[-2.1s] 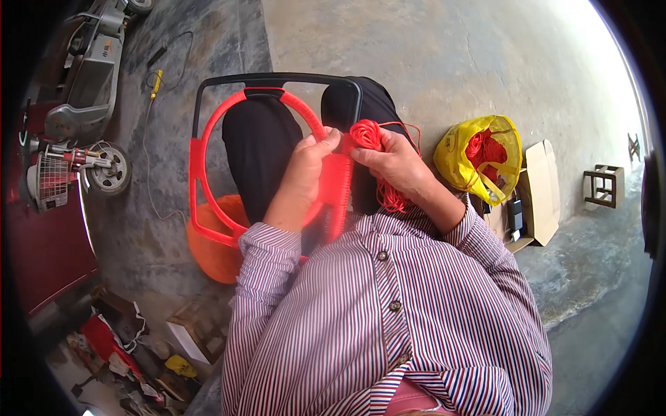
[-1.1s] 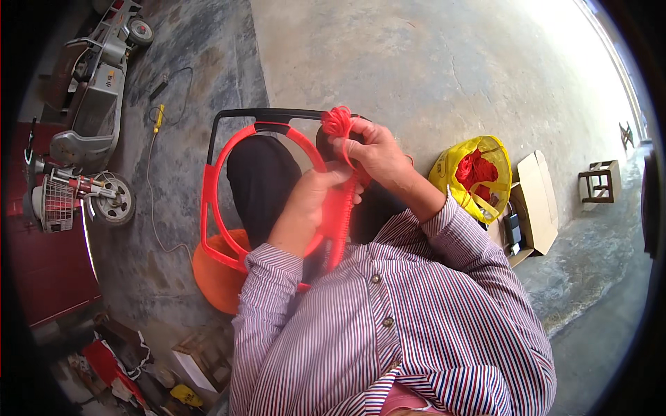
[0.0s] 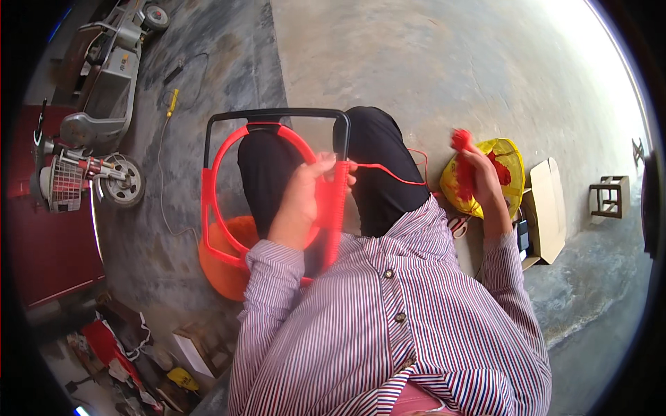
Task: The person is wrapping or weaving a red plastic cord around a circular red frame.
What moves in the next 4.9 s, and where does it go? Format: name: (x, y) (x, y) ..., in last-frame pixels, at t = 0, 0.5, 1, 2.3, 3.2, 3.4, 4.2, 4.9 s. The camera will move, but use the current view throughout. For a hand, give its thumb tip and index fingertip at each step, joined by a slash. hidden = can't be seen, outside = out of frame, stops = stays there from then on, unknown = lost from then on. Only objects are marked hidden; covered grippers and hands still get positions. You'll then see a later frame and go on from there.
red and black frame with circular ring: (274, 191) (283, 187) (284, 185) (269, 194) (282, 189) (275, 192) (282, 186) (287, 186)
bundle of red plastic cord: (463, 164) (368, 125) (347, 126) (534, 195) (403, 165) (496, 185) (351, 149) (406, 147)
left hand: (333, 157)/(339, 152) (325, 154)/(345, 141) (328, 147)/(354, 149) (334, 154)/(342, 157) (349, 159)/(355, 165) (337, 156)/(345, 162) (327, 152)/(323, 128) (356, 157)/(368, 164)
right hand: (464, 153)/(455, 147) (364, 119)/(371, 99) (386, 144)/(394, 115) (541, 182)/(531, 163) (424, 154)/(414, 139) (502, 174)/(490, 169) (355, 144)/(353, 130) (425, 152)/(418, 146)

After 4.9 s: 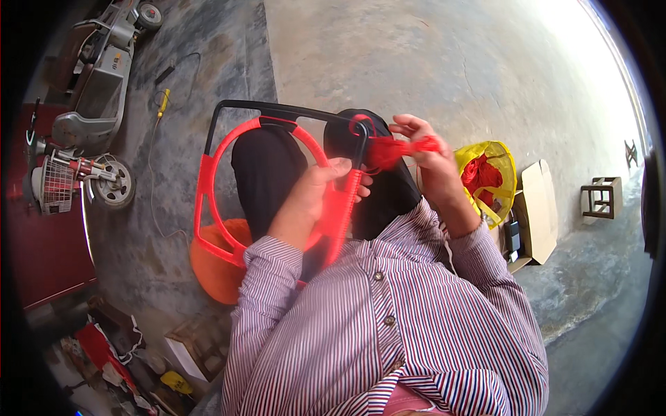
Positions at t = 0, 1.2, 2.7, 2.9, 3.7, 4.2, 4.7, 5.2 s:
bundle of red plastic cord: (398, 150) (355, 151) (356, 152) (368, 140) (483, 238) (410, 207) (360, 139) (462, 178)
left hand: (347, 160)/(358, 167) (346, 165)/(351, 167) (320, 151)/(310, 130) (311, 150)/(339, 144) (341, 154)/(352, 162) (345, 158)/(350, 164) (354, 164)/(360, 167) (345, 160)/(348, 168)
right hand: (417, 155)/(410, 149) (360, 151)/(351, 128) (350, 138)/(349, 122) (379, 120)/(380, 108) (492, 258)/(478, 226) (424, 202)/(411, 182) (352, 145)/(346, 123) (461, 167)/(456, 161)

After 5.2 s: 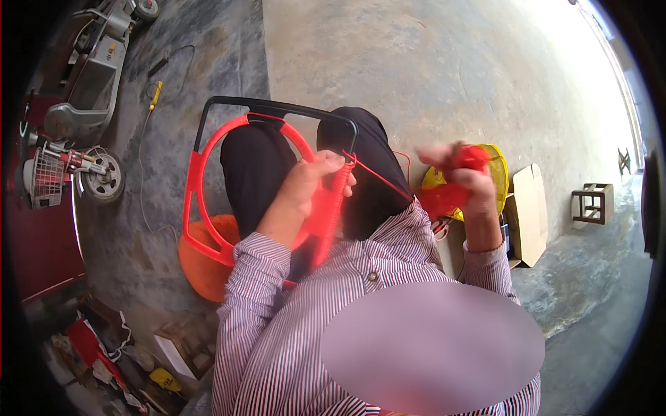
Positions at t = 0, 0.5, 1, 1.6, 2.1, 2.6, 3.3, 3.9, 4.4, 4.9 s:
bundle of red plastic cord: (457, 181) (468, 179) (344, 145) (338, 127) (516, 175) (423, 179) (352, 150) (372, 150) (474, 230) (413, 141)
left hand: (339, 158)/(342, 166) (324, 158)/(327, 160) (311, 153)/(308, 135) (316, 151)/(341, 148) (332, 160)/(344, 162) (342, 169)/(341, 154) (338, 166)/(343, 164) (341, 165)/(347, 162) (313, 146)/(327, 151) (323, 151)/(336, 147)
right hand: (457, 170)/(451, 163) (481, 165)/(475, 170) (353, 138)/(348, 131) (369, 159)/(372, 152) (517, 150)/(518, 152) (410, 188)/(409, 175) (356, 149)/(350, 114) (397, 155)/(398, 136) (478, 207)/(470, 206) (415, 137)/(413, 119)

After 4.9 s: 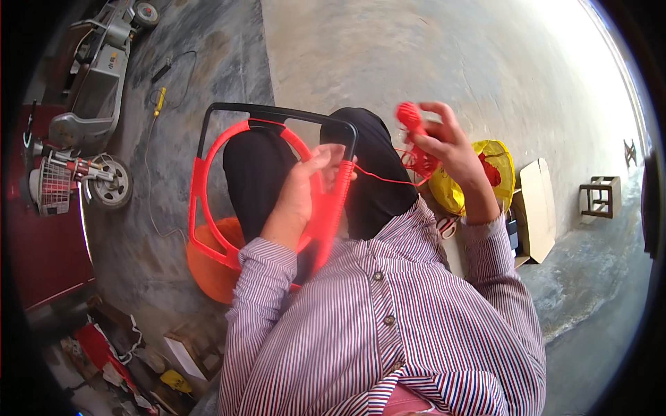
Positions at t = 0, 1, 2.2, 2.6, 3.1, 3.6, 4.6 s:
bundle of red plastic cord: (416, 139) (400, 137) (467, 149) (376, 176) (361, 129) (472, 177) (361, 128)
left hand: (325, 153)/(338, 149) (324, 152)/(350, 148) (332, 152)/(346, 156) (332, 157)/(348, 163) (339, 158)/(355, 161) (324, 154)/(339, 157) (313, 152)/(337, 143)
right hand: (418, 136)/(415, 118) (422, 137)/(413, 136) (462, 136)/(457, 125) (372, 169)/(360, 148) (379, 132)/(380, 114) (485, 164)/(470, 163) (366, 128)/(375, 100)

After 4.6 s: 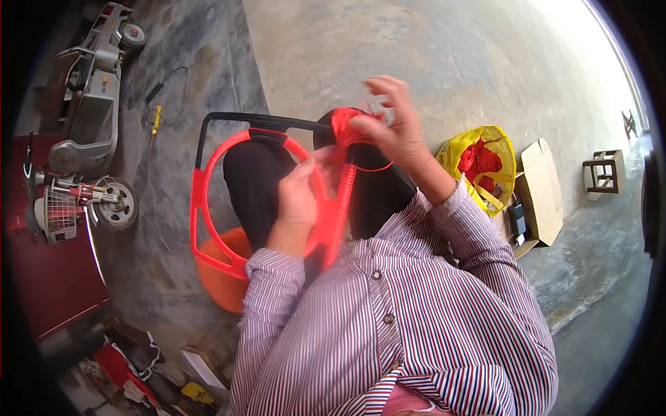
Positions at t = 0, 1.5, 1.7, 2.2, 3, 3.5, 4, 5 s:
red and black frame with circular ring: (272, 198) (279, 196) (282, 195) (271, 197) (267, 201) (279, 181) (352, 133) (336, 149)
bundle of red plastic cord: (351, 129) (356, 142) (351, 139) (474, 163) (439, 171) (475, 170) (459, 175) (484, 169)
left hand: (306, 158)/(329, 146) (308, 151)/(345, 146) (312, 152)/(349, 150) (336, 166)/(352, 162) (337, 163)/(346, 156) (327, 159)/(325, 152) (367, 107)/(364, 109) (348, 139)/(345, 141)
right hand: (356, 128)/(361, 99) (375, 136)/(380, 148) (363, 129)/(374, 139) (501, 124)/(485, 121) (440, 159)/(430, 140) (479, 160)/(484, 147) (466, 153)/(456, 154) (493, 161)/(482, 141)

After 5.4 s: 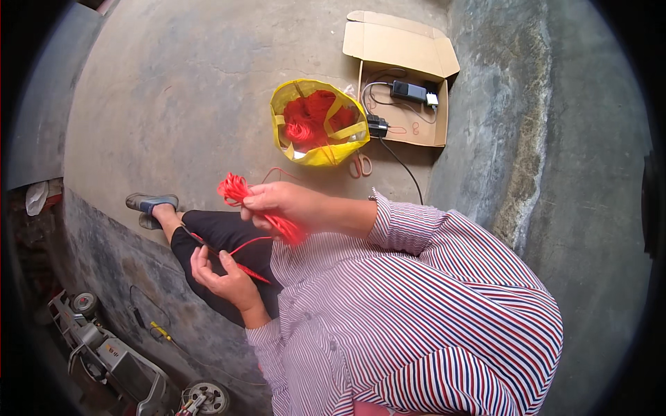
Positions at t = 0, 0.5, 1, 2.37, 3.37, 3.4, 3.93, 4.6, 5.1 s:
bundle of red plastic cord: (260, 208) (245, 247) (226, 270) (234, 290) (231, 294) (228, 296) (224, 268) (206, 206) (254, 225)
left hand: (219, 253)/(206, 247) (259, 241)/(254, 225) (223, 263)/(222, 253) (229, 287)/(227, 276) (217, 304)/(232, 281) (211, 306)/(226, 283) (213, 275)/(203, 259) (241, 252)/(214, 237) (208, 236)/(214, 236)
right hand: (246, 202)/(247, 217) (261, 244)/(256, 250) (408, 75)/(405, 82) (381, 130)/(392, 109) (242, 268)/(233, 265) (244, 277)/(240, 277) (218, 224)/(218, 229) (196, 165)/(183, 191) (254, 221)/(245, 216)

